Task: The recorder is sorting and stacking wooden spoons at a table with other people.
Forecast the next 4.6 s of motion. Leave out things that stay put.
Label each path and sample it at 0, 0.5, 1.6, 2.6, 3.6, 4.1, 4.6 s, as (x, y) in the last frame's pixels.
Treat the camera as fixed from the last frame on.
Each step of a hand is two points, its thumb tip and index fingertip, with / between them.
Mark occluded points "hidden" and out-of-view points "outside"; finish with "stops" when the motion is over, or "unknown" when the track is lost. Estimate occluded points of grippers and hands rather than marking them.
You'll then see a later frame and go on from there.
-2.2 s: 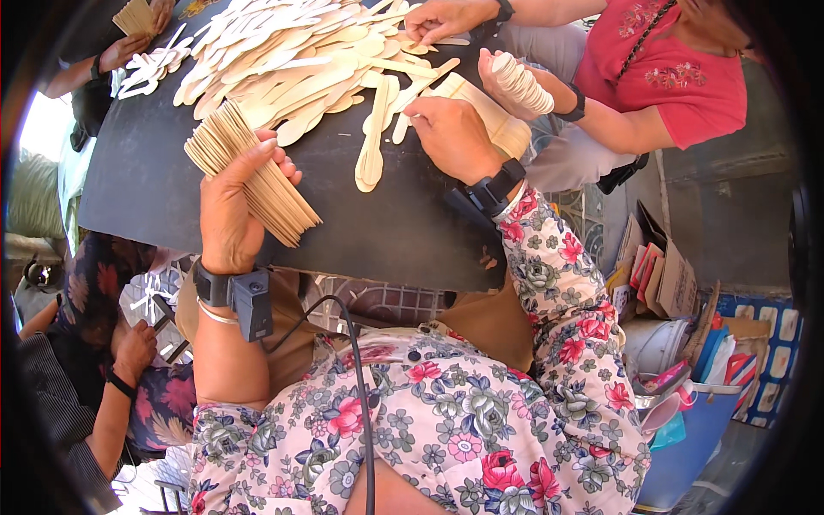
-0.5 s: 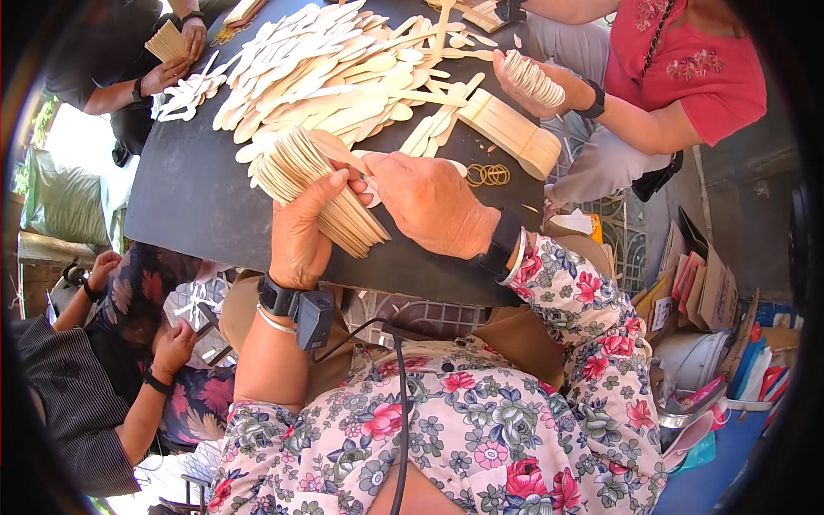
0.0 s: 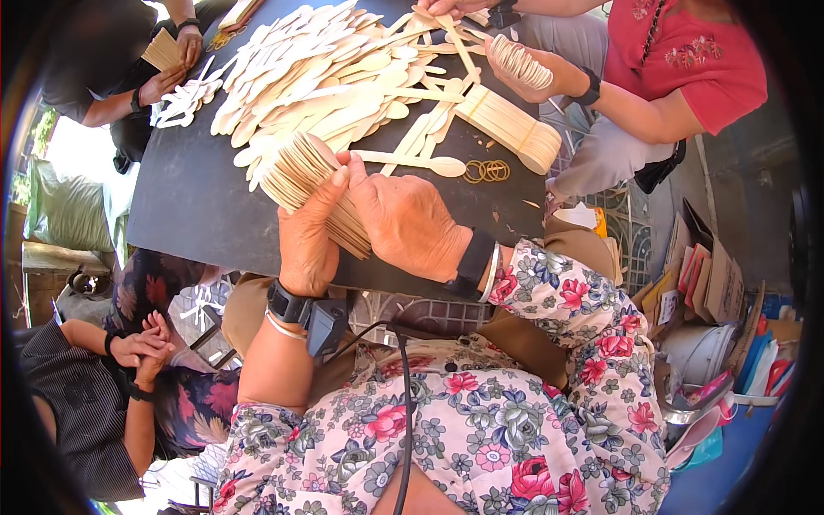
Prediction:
stacked bundle of wooden spoons: (317, 191) (293, 199) (279, 201) (302, 200) (228, 204) (250, 201) (273, 198)
small-headed wooden spoon: hidden hidden hidden (407, 137) (277, 176) (252, 181) (228, 187)
left hand: (340, 177)/(337, 157) (307, 207)/(319, 168) (275, 224)/(291, 189) (302, 174)/(308, 162) (212, 178)/(219, 174) (245, 171)/(252, 165) (275, 166)/(281, 162)
right hand: (363, 211)/(358, 159) (352, 218)/(336, 162) (342, 243)/(318, 196) (447, 166)/(446, 153) (287, 169)/(291, 168) (357, 133)/(362, 131) (377, 125)/(377, 123)

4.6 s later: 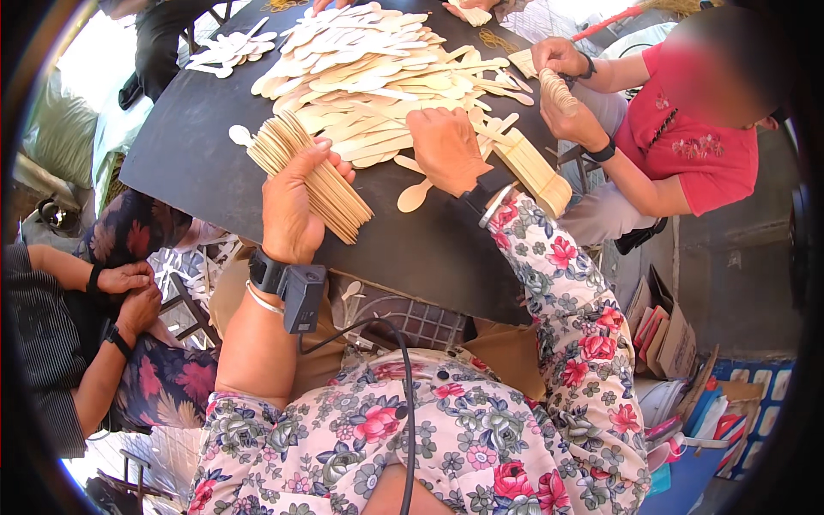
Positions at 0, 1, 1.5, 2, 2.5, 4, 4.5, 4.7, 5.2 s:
stacked bundle of wooden spoons: (309, 176) (328, 180) (304, 173) (326, 167) (339, 165) (377, 180) (378, 192) (377, 194) (351, 194)
stained wooden spoon: hidden hidden hidden (416, 145) (420, 164) (469, 175) (445, 182) (437, 172) (454, 172)
wooden spoon: hidden hidden hidden hidden hidden (412, 188) (406, 211) (401, 208) (378, 193)
wooden spoon: hidden hidden hidden hidden hidden (450, 198) (428, 204) stops
left hand: (323, 145)/(325, 143) (341, 157)/(341, 151) (319, 149)/(318, 142) (355, 158)/(348, 146) (374, 164)/(362, 151) (410, 197)/(404, 177) (411, 197)/(403, 180) (404, 193)/(403, 178) (376, 179)/(373, 170)
right hand: (418, 138)/(418, 136) (406, 187)/(402, 169) (435, 136)/(434, 134) (456, 155)/(454, 151) (451, 176)/(452, 160) (494, 141)/(488, 142) (467, 150)/(454, 158) (473, 145)/(462, 147) (466, 141)/(468, 150)

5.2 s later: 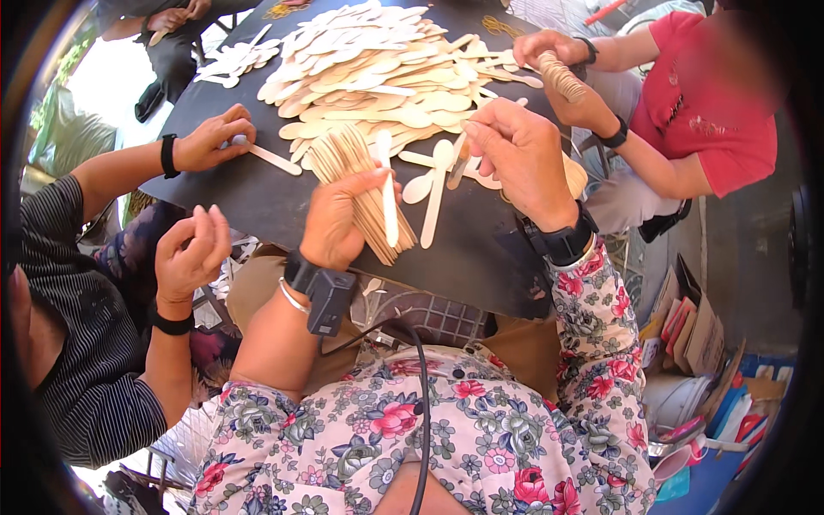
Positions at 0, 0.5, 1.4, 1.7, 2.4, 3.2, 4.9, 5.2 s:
stacked bundle of wooden spoons: (360, 191) (388, 207) (400, 198) (394, 196) (365, 178) (387, 191) (397, 198) (399, 194)
stained wooden spoon: (460, 161) (261, 108) hidden hidden hidden hidden hidden hidden
wooden spoon: (388, 188) (422, 231) (438, 193) hidden hidden hidden hidden hidden
wooden spoon: (436, 193) hidden hidden hidden (443, 183) (438, 169) hidden hidden
left hand: (383, 174)/(382, 165) (397, 181)/(410, 180) (429, 199)/(431, 178) (421, 198)/(422, 176) (394, 168)/(390, 157) (417, 182)/(414, 172) (417, 189)/(425, 178) (427, 188)/(435, 175)
right hand: (469, 128)/(473, 138) (300, 86)/(297, 70) (433, 173)/(440, 180) (431, 178)/(434, 177) (447, 189)/(463, 187) (453, 199)/(442, 188) (416, 261)/(400, 230) (410, 267)/(405, 263)

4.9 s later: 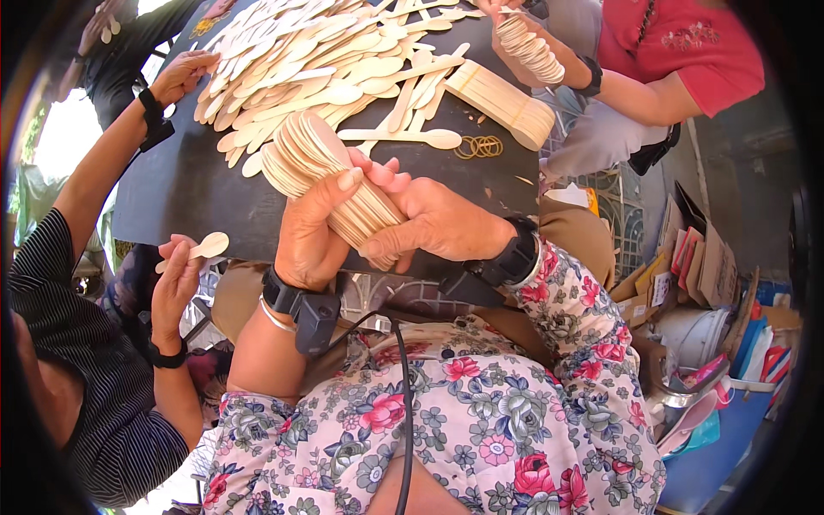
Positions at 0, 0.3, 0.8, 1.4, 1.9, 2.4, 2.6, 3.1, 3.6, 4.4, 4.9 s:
stacked bundle of wooden spoons: (335, 187) (336, 181) (332, 188) (328, 190) (304, 186) (319, 188) (332, 189) (324, 184) (325, 187) (297, 178) (358, 205)
wooden spoon: (399, 136) (399, 136) (399, 136) (399, 136) (399, 136) (399, 136) (399, 136) (399, 136) (399, 136) (415, 131) (373, 148)
wooden spoon: hidden hidden hidden hidden hidden (383, 81) (353, 130) hidden hidden hidden hidden
left hand: (349, 174)/(361, 158) (359, 170)/(373, 151) (350, 180)/(360, 166) (347, 184)/(358, 171) (304, 150)/(312, 153) (330, 156)/(337, 157) (345, 160)/(352, 157) (338, 163)/(339, 148) (342, 173)/(346, 159) (336, 172)/(323, 153) (364, 189)/(354, 166)
right hand: (366, 249)/(351, 216) (365, 254)/(364, 249) (365, 251)/(368, 252) (360, 261)/(361, 250) (425, 77)/(427, 77) (419, 85)/(423, 85) (369, 146)/(370, 136) (372, 180)/(354, 135) (397, 155)/(395, 138) (454, 143)/(456, 133) (414, 164)/(394, 126)

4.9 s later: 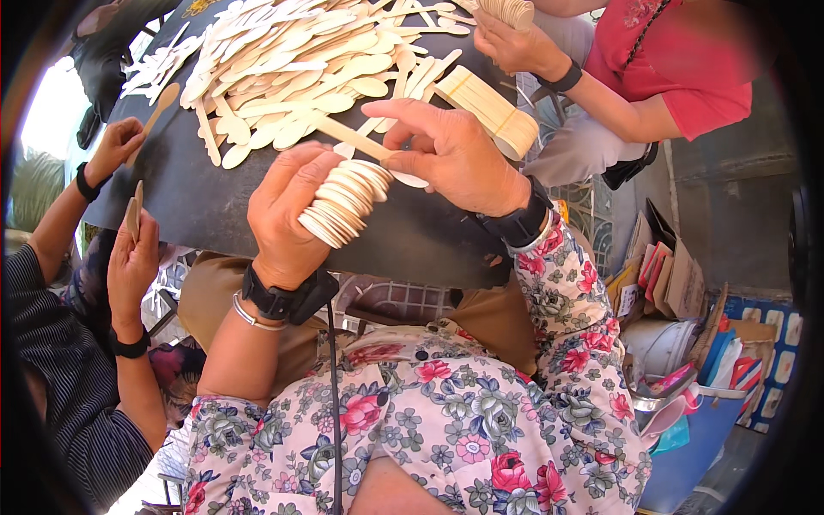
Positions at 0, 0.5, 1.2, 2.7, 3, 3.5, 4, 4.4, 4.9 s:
stacked bundle of wooden spoons: (337, 201) (347, 213) (341, 226) (309, 159) (307, 162) (281, 167) (285, 170) (289, 170) (303, 168)
wooden spoon: (360, 143) (384, 170) hidden hidden hidden hidden hidden hidden hidden
wooden spoon: (367, 129) (367, 129) (367, 129) (367, 129) (367, 129) (367, 129) (355, 137) (335, 133) hidden
wooden spoon: (400, 84) (400, 84) (400, 84) (336, 123) hidden hidden hidden hidden hidden
left hand: (344, 185)/(337, 160) (352, 189)/(351, 159) (350, 196)/(342, 174) (331, 140)/(330, 129) (330, 143)/(329, 131) (294, 139)/(296, 138) (304, 142)/(305, 141) (307, 143)/(310, 140) (319, 146)/(322, 138)
right hand: (397, 163)/(380, 123) (387, 175)/(373, 150) (422, 191)/(375, 152) (372, 169)/(366, 155) (371, 191)/(352, 154) (406, 111)/(403, 107) (392, 132)/(392, 125) (370, 142)/(377, 138) (352, 177)/(346, 151)

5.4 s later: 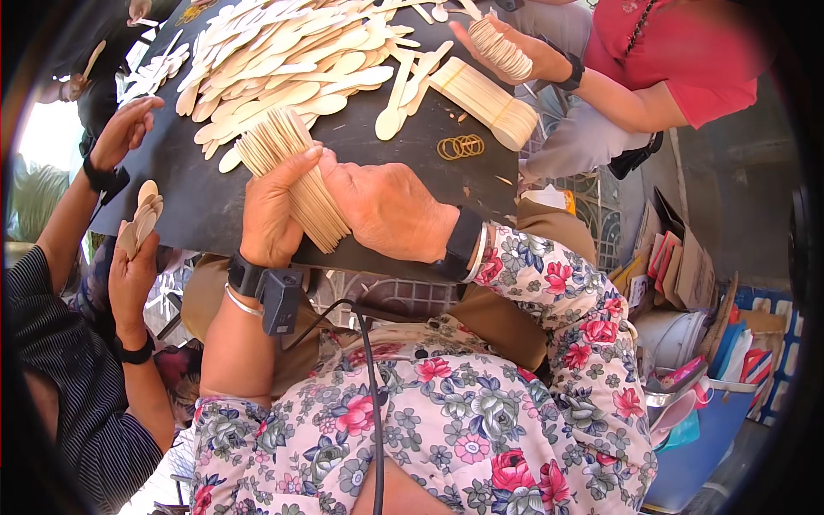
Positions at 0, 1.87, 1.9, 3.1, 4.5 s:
stacked bundle of wooden spoons: (294, 178) (282, 177) (283, 175) (256, 168) (262, 167)
wooden spoon: hidden (371, 109) (351, 125) (354, 185) (375, 168)
left hand: (311, 154)/(317, 146) (301, 152)/(306, 146) (299, 152)/(304, 146) (269, 142)/(277, 135) (276, 142)/(282, 136)
right hand: (347, 200)/(335, 153) (403, 99)/(396, 96) (402, 105)/(392, 103) (409, 165)/(399, 148) (422, 174)/(419, 152)

